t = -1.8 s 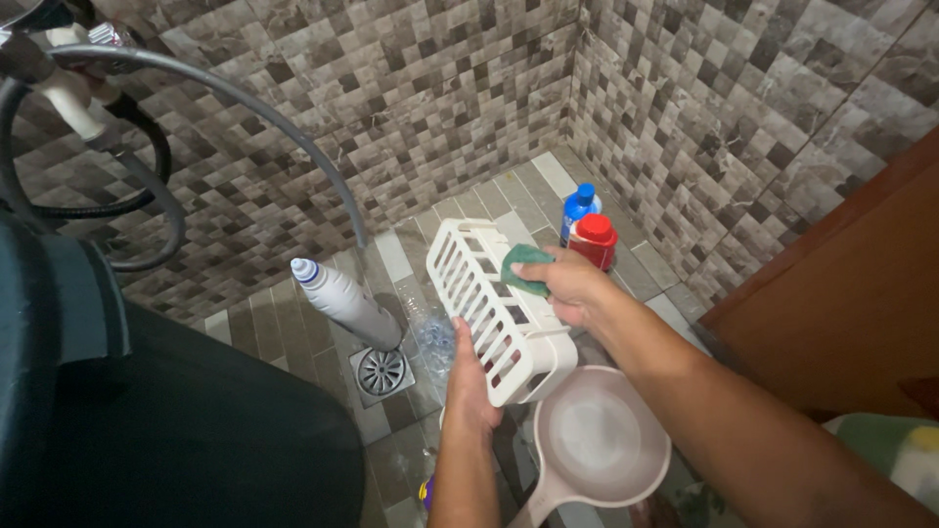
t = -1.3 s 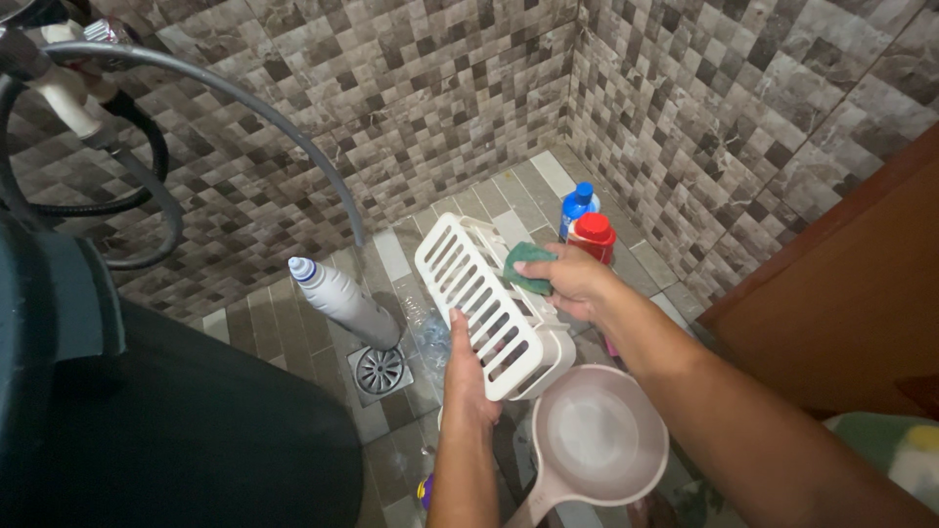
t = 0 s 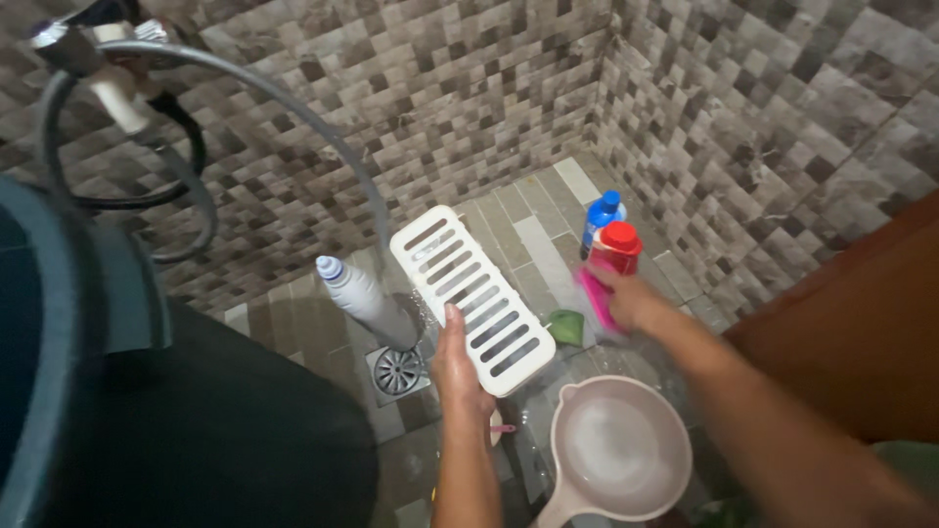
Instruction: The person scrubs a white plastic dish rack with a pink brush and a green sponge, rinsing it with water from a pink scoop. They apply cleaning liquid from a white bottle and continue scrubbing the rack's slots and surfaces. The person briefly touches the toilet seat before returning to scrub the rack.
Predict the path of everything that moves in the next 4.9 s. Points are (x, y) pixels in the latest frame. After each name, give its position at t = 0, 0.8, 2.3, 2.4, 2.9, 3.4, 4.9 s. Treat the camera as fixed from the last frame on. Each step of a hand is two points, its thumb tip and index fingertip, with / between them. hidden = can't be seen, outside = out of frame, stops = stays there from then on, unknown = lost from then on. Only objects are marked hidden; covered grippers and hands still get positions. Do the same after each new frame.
white plastic slotted rack: (472, 301) (506, 319) (492, 300) (511, 306) (527, 300) (544, 307) (534, 301)
pink scrub brush: (599, 299) (521, 280) (557, 277) (535, 277) (548, 249) (560, 237) (630, 190)
left hand: (451, 311)/(468, 298) (466, 321)/(502, 317) (452, 310)/(485, 302) (466, 309)/(500, 300) (486, 302)/(525, 299) (496, 311)/(533, 305) (498, 306)/(535, 301)
right hand: (601, 295)/(588, 260) (540, 323)/(508, 286) (591, 313)/(555, 297) (574, 316)/(540, 300) (578, 295)/(546, 277) (590, 280)/(557, 261) (642, 244)/(607, 207)

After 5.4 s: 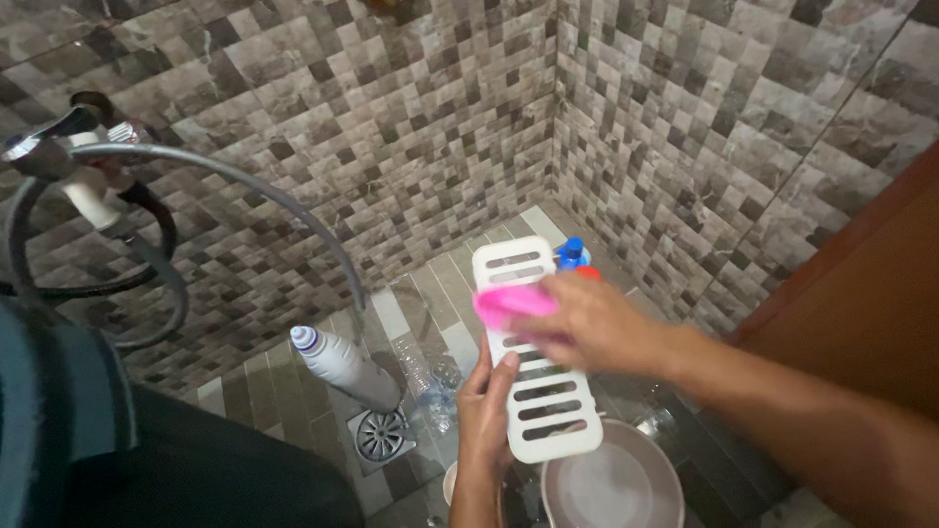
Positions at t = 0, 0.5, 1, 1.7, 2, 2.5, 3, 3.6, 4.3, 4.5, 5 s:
white plastic slotted rack: (534, 355) (550, 356) (494, 348) (496, 329) (504, 316) (501, 321) (488, 290) (475, 326) (450, 323) (454, 302) (449, 315)
pink scrub brush: (515, 305) (528, 254) (494, 316) (492, 264) (511, 234) (495, 247) (452, 327) (470, 244) (482, 314) (484, 339) (496, 390)
left hand: (514, 359)/(500, 333) (527, 368)/(501, 338) (509, 362)/(457, 326) (523, 371)/(466, 335) (522, 373)/(464, 338) (525, 369)/(466, 337) (511, 363)/(456, 339) (505, 371)/(446, 350) (451, 353)/(445, 337) (464, 354)/(463, 341) (448, 343)/(447, 333)
right hand: (533, 333)/(497, 307) (536, 314)/(506, 289) (530, 351)/(492, 324) (512, 309)/(478, 280) (518, 290)/(494, 262) (512, 292)/(488, 268) (478, 345)/(455, 324) (473, 304)/(453, 278) (484, 362)/(468, 326) (489, 383)/(472, 347) (498, 431)/(484, 393)

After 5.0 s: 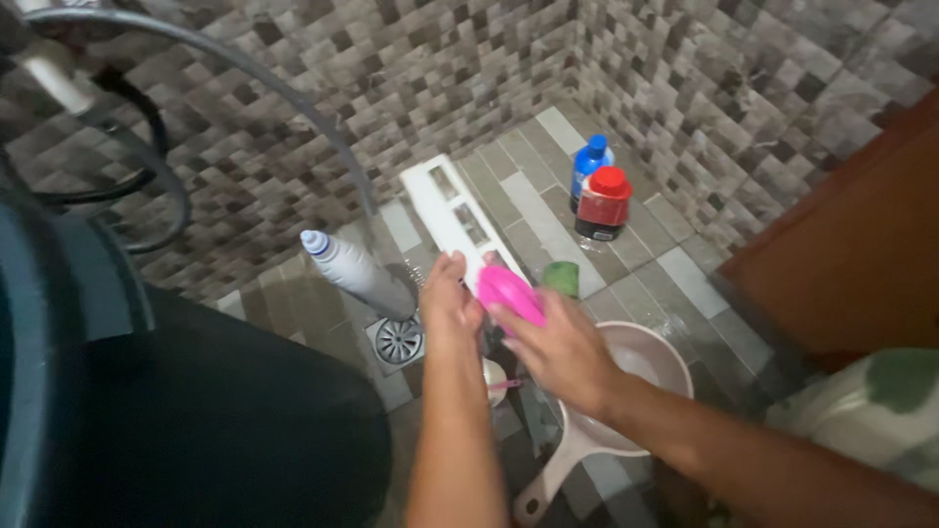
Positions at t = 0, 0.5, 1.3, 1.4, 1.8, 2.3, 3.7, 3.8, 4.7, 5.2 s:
white plastic slotted rack: (458, 227) (469, 240) (464, 241) (461, 236) (456, 237) (440, 224) (481, 285) (478, 289) (457, 251) (474, 221)
pink scrub brush: (509, 296) (553, 259) (533, 285) (518, 282) (545, 285) (555, 262) (671, 285) stops
pale pink water scoop: (628, 384) (628, 384) (628, 384) (628, 384) (628, 384) (628, 384) (628, 384) (628, 384) (602, 318) (479, 102)
left hand: (458, 256)/(457, 247) (475, 245)/(490, 239) (457, 249)/(486, 236) (462, 247)/(489, 234) (430, 252)/(459, 233) (427, 259)/(441, 238) (468, 275)/(463, 260) (463, 274)/(460, 255) (437, 231)/(442, 216) (449, 185)/(443, 183)
right hand: (511, 338)/(497, 299) (537, 280)/(544, 242) (533, 333)/(514, 298) (522, 326)/(500, 290) (543, 326)/(523, 293) (547, 292)/(538, 256) (574, 342)/(587, 362) (580, 371)/(601, 399) (583, 393)/(583, 391) (551, 208)/(548, 213)

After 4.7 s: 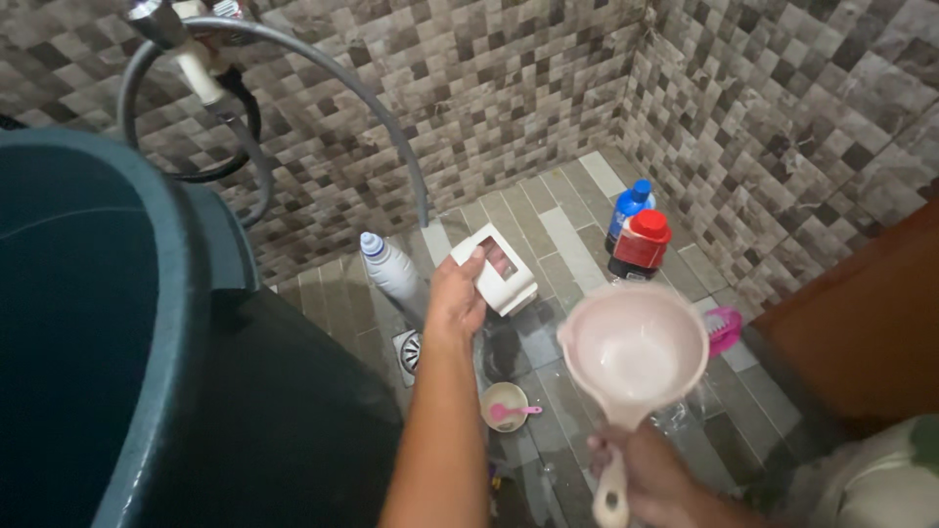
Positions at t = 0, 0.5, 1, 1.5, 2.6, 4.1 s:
white plastic slotted rack: (496, 271) (512, 247) (492, 245) (488, 244) (475, 233) (512, 250)
pale pink water scoop: (634, 349) (564, 133) (614, 133) (598, 91) (590, 192) (593, 451)
left hand: (480, 250)/(485, 238) (494, 211)/(488, 208) (442, 195)/(445, 209) (493, 198)/(482, 212) (452, 161)/(439, 183) (454, 174)/(474, 179)
right hand: (602, 426)/(601, 424) (601, 238)/(596, 243) (649, 220)/(648, 225) (637, 181)/(626, 192) (676, 232)/(668, 231) (570, 312)/(566, 267)

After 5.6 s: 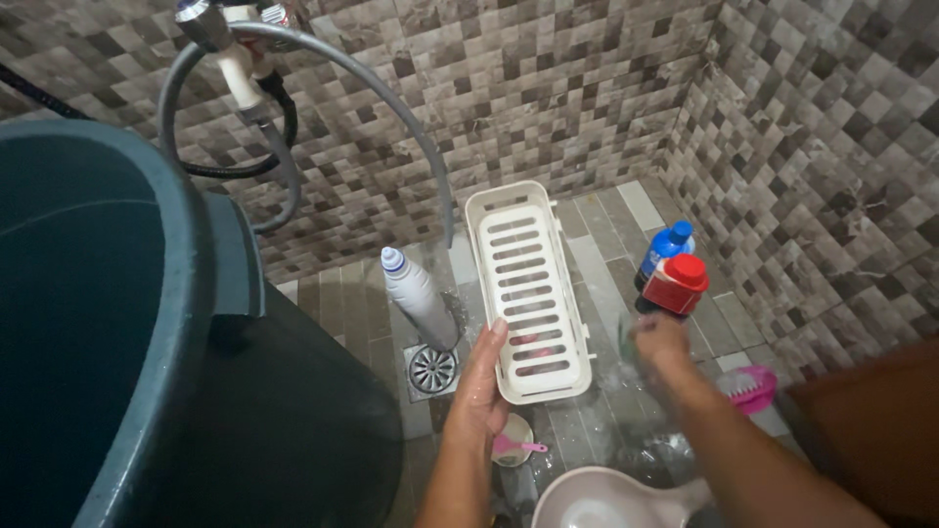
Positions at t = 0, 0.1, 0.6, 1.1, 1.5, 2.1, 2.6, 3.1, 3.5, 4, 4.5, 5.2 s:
white plastic slotted rack: (528, 290) (529, 294) (534, 280) (552, 288) (560, 289) (555, 298) (590, 295) (595, 293) (598, 290) (601, 286) (594, 282) (580, 275)
green sponge: (628, 342) (634, 300) (512, 312) (548, 298) (574, 288) (609, 274) (634, 295) hidden hidden hidden hidden hidden
left hand: (503, 323)/(520, 307) (508, 325)/(516, 305) (526, 333)/(518, 307) (542, 333)/(521, 301) (537, 322)/(507, 294) (547, 323)/(523, 299) (560, 363)/(528, 311) (547, 353)/(525, 312) (541, 348)/(526, 311) (550, 346)/(530, 309) stops
right hand: (633, 332)/(636, 327) (640, 292)/(643, 288) (525, 335)/(519, 319) (570, 341)/(551, 331) (556, 377)/(553, 374) (601, 285)/(616, 271) (618, 311)/(641, 294) (556, 353)/(542, 340) (547, 358)/(538, 349) (562, 346)/(551, 330) (553, 353)/(540, 337) (580, 317)/(567, 313)

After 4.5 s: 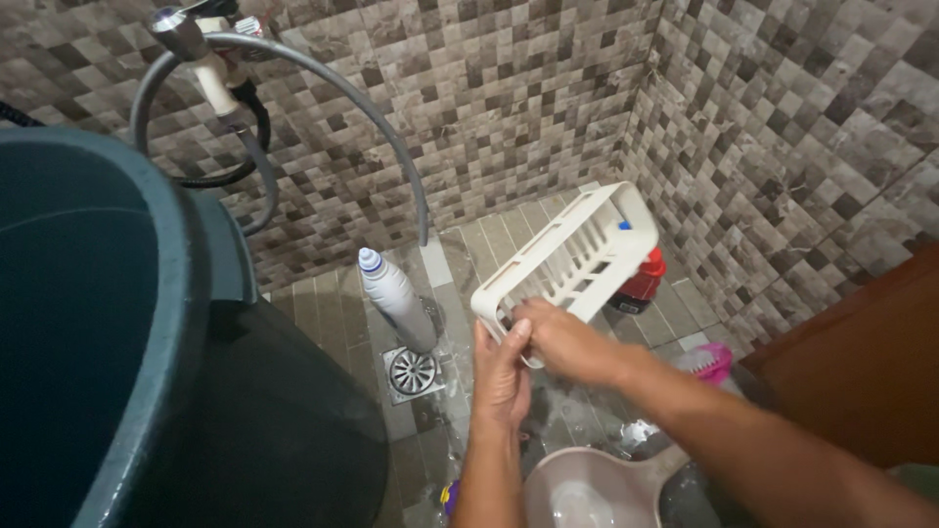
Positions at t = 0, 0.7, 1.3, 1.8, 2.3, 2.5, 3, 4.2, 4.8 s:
white plastic slotted rack: (568, 267) (554, 262) (562, 253) (555, 252) (540, 243) (503, 263) (502, 255) (500, 300) (485, 307)
green sponge: hidden hidden hidden hidden (547, 273) (506, 309) (547, 320) (521, 326) (536, 320)
left hand: (530, 327)/(503, 293) (531, 325)/(498, 291) (534, 322)/(498, 286) (530, 323)/(488, 282) (504, 327)/(475, 271) (538, 327)/(515, 285) (538, 317)/(503, 280) (524, 356)/(503, 312) (512, 353)/(494, 311)
right hand: (533, 339)/(520, 324) (556, 304)/(544, 300) (539, 326)/(527, 316) (558, 292)/(552, 284) (565, 292)/(553, 273) (531, 332)/(511, 303) (539, 336)/(524, 310) (540, 338)/(515, 327) (546, 327)/(534, 321)

